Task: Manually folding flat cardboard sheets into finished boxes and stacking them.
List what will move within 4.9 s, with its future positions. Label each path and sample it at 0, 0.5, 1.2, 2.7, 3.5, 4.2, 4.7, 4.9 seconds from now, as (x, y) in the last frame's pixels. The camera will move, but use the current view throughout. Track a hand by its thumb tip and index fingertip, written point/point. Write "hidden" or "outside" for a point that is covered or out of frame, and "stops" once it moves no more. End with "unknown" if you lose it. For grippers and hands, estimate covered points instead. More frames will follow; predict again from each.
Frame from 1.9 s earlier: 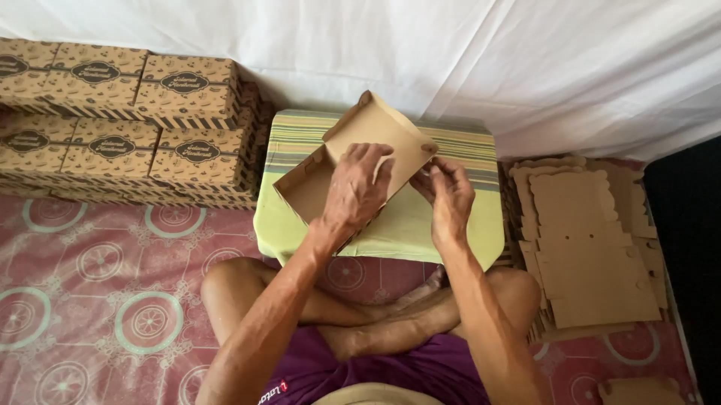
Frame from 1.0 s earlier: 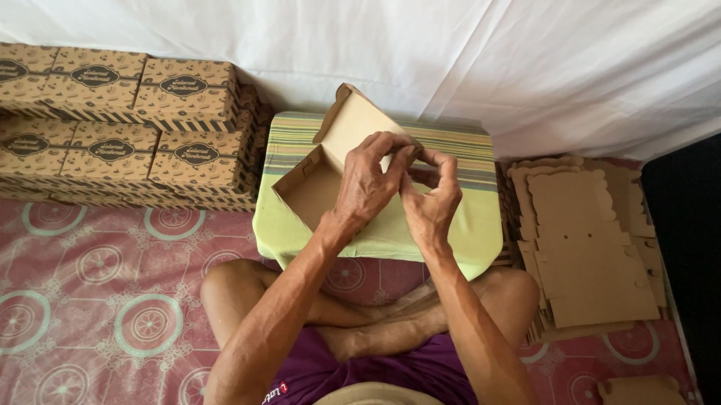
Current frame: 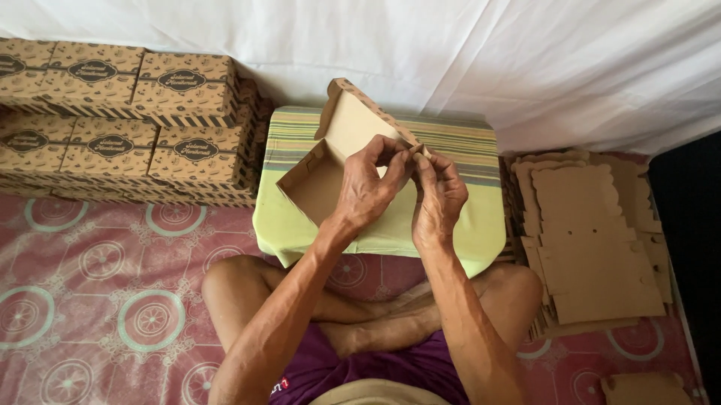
left hand: (403, 157)/(407, 156) (399, 161)/(402, 160) (395, 163)/(396, 165) (399, 167)/(395, 169) (396, 163)/(395, 163) (390, 156)/(390, 158) (390, 162)/(385, 160) (363, 156)/(363, 155)
right hand: (422, 158)/(422, 157) (418, 159)/(418, 157) (413, 158)/(413, 157) (408, 163)/(410, 161) (405, 164)/(408, 161) (400, 184)/(404, 156) (396, 168)/(413, 143) (404, 155)/(406, 145)

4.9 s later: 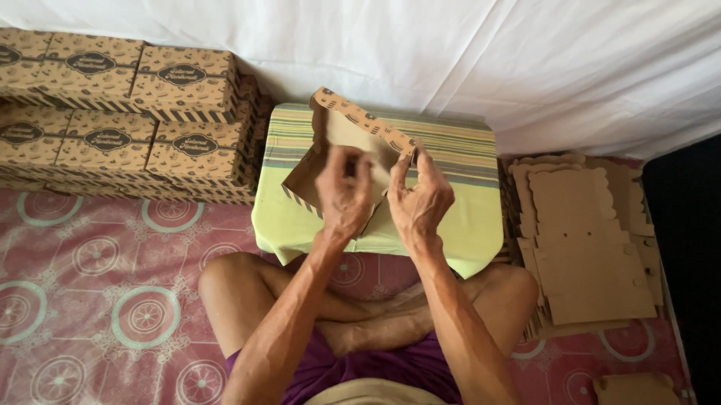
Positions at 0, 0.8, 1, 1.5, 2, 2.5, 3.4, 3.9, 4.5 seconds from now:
printed brown cardboard box: (347, 161) (360, 161) (359, 162) (358, 165) (354, 174) (354, 181) stops
left hand: (366, 155)/(366, 154) (311, 113)/(308, 133) (308, 116)/(305, 134) (306, 121)/(302, 136) (302, 140)/(305, 133) (307, 187)/(325, 173) (306, 214)/(318, 191) (339, 215)/(348, 196) (308, 210)/(319, 195)
right hand: (408, 155)/(410, 145) (424, 118)/(422, 123) (423, 121)/(422, 123) (421, 130)/(423, 142) (416, 152)/(411, 144) (411, 195)/(393, 176) (405, 218)/(388, 201) (367, 214)/(357, 199) (394, 214)/(385, 208)

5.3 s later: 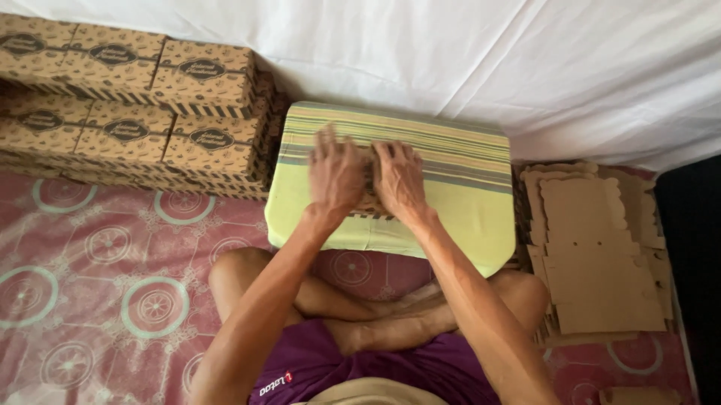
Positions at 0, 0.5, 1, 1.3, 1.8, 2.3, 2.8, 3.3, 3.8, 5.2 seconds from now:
left hand: (363, 156)/(349, 138) (370, 147)/(360, 154) (337, 164)/(334, 150) (342, 167)/(335, 154) (325, 174)/(329, 171) (324, 187)/(327, 185) (332, 141)/(328, 160) (332, 169)/(322, 185) (325, 201)/(314, 211) (350, 208)/(342, 175)
right hand: (372, 158)/(372, 148) (384, 145)/(388, 155) (388, 147)/(387, 153) (371, 163)/(383, 142) (347, 211)/(368, 159) (350, 212)/(369, 158) (356, 212)/(371, 157) (355, 210)/(372, 158) (352, 210)/(373, 158) (390, 216)/(404, 178)

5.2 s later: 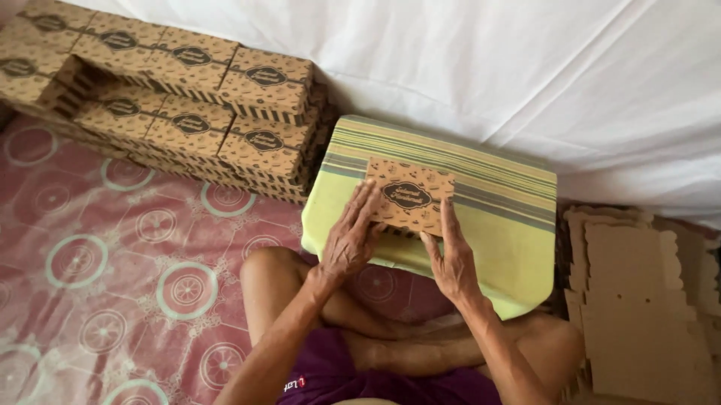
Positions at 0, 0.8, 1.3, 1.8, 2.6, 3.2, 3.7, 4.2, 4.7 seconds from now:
printed brown cardboard box: (407, 198) (313, 212) (239, 218) (56, 120) (54, 84) (72, 82) (72, 82) hidden hidden
left hand: (385, 222)/(382, 188) (291, 242)/(267, 229) (265, 255)/(268, 245) (82, 155)/(103, 161) (54, 113)/(55, 143) (46, 123)/(60, 143) (357, 210)/(349, 182) (356, 213)/(351, 182) (356, 195)/(350, 168)
right hand: (424, 235)/(443, 199) (340, 253)/(353, 212) (296, 276)/(301, 229) (336, 247)/(336, 219) (333, 247)/(333, 217) (334, 248)/(336, 218) (352, 244)/(351, 214) (522, 272)/(536, 247) (564, 328)/(589, 321)

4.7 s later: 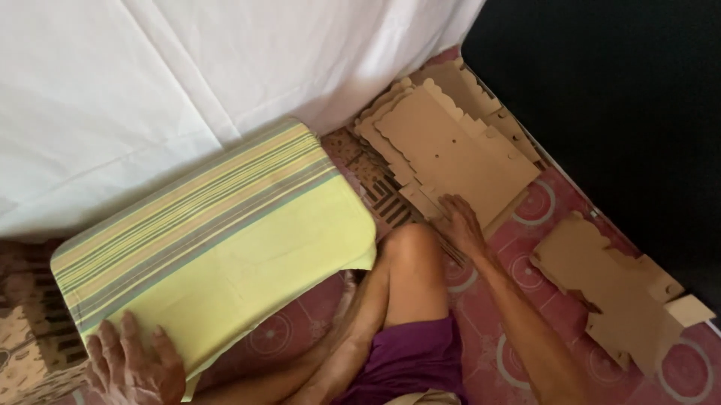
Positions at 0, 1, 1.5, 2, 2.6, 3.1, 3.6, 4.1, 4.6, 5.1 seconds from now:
flat die-cut cardboard box sheet: (456, 158) (461, 159) (455, 154) (438, 163) (431, 163) (436, 162) (435, 157) (419, 149) (377, 153) (306, 186)
left hand: (161, 331)/(128, 318) (166, 347)/(135, 333) (165, 342)/(136, 327) (164, 344)/(136, 330) (170, 342)/(142, 329) (165, 343)/(135, 329) (188, 335)/(152, 323) (411, 265)/(376, 218) (384, 243)/(349, 200) (285, 270)/(280, 230)
right hand: (433, 221)/(442, 199) (441, 209)/(443, 196) (466, 177)/(466, 184) (443, 188)/(445, 187) (425, 191)/(427, 194) (463, 176)/(460, 170) (458, 148)/(456, 147) (432, 136)/(432, 138) (377, 152)/(379, 161) (308, 163)/(319, 181)

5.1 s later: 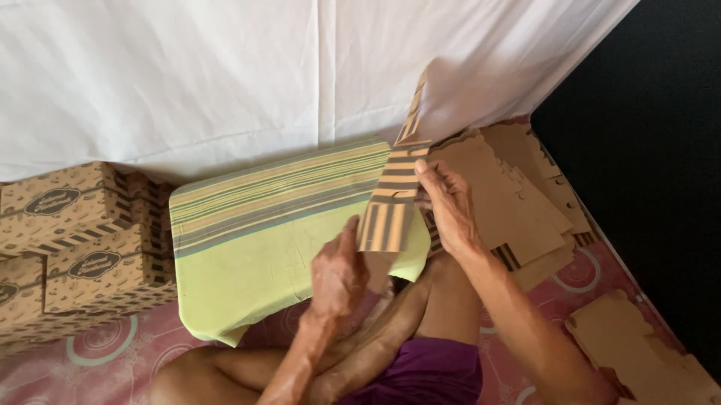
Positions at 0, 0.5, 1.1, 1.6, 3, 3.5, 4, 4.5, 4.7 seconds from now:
flat die-cut cardboard box sheet: (399, 182) (353, 202) (309, 217) (276, 214) (275, 219) (275, 223) (275, 236) (293, 237) (296, 241)
left hand: (354, 251)/(362, 214) (278, 258)/(302, 223) (217, 258)/(238, 233) (163, 239)/(178, 218) (190, 234)/(178, 216) (207, 228)/(194, 232) (212, 254)/(191, 257) (224, 280)/(227, 274) (234, 290)/(241, 272)
right hand: (417, 161)/(416, 180) (421, 157)/(397, 116) (392, 147)/(379, 125) (386, 150)/(361, 151) (341, 173)/(320, 160) (323, 180)/(303, 164) (328, 212)/(307, 221) (344, 249)/(321, 256) (347, 263)/(321, 269)

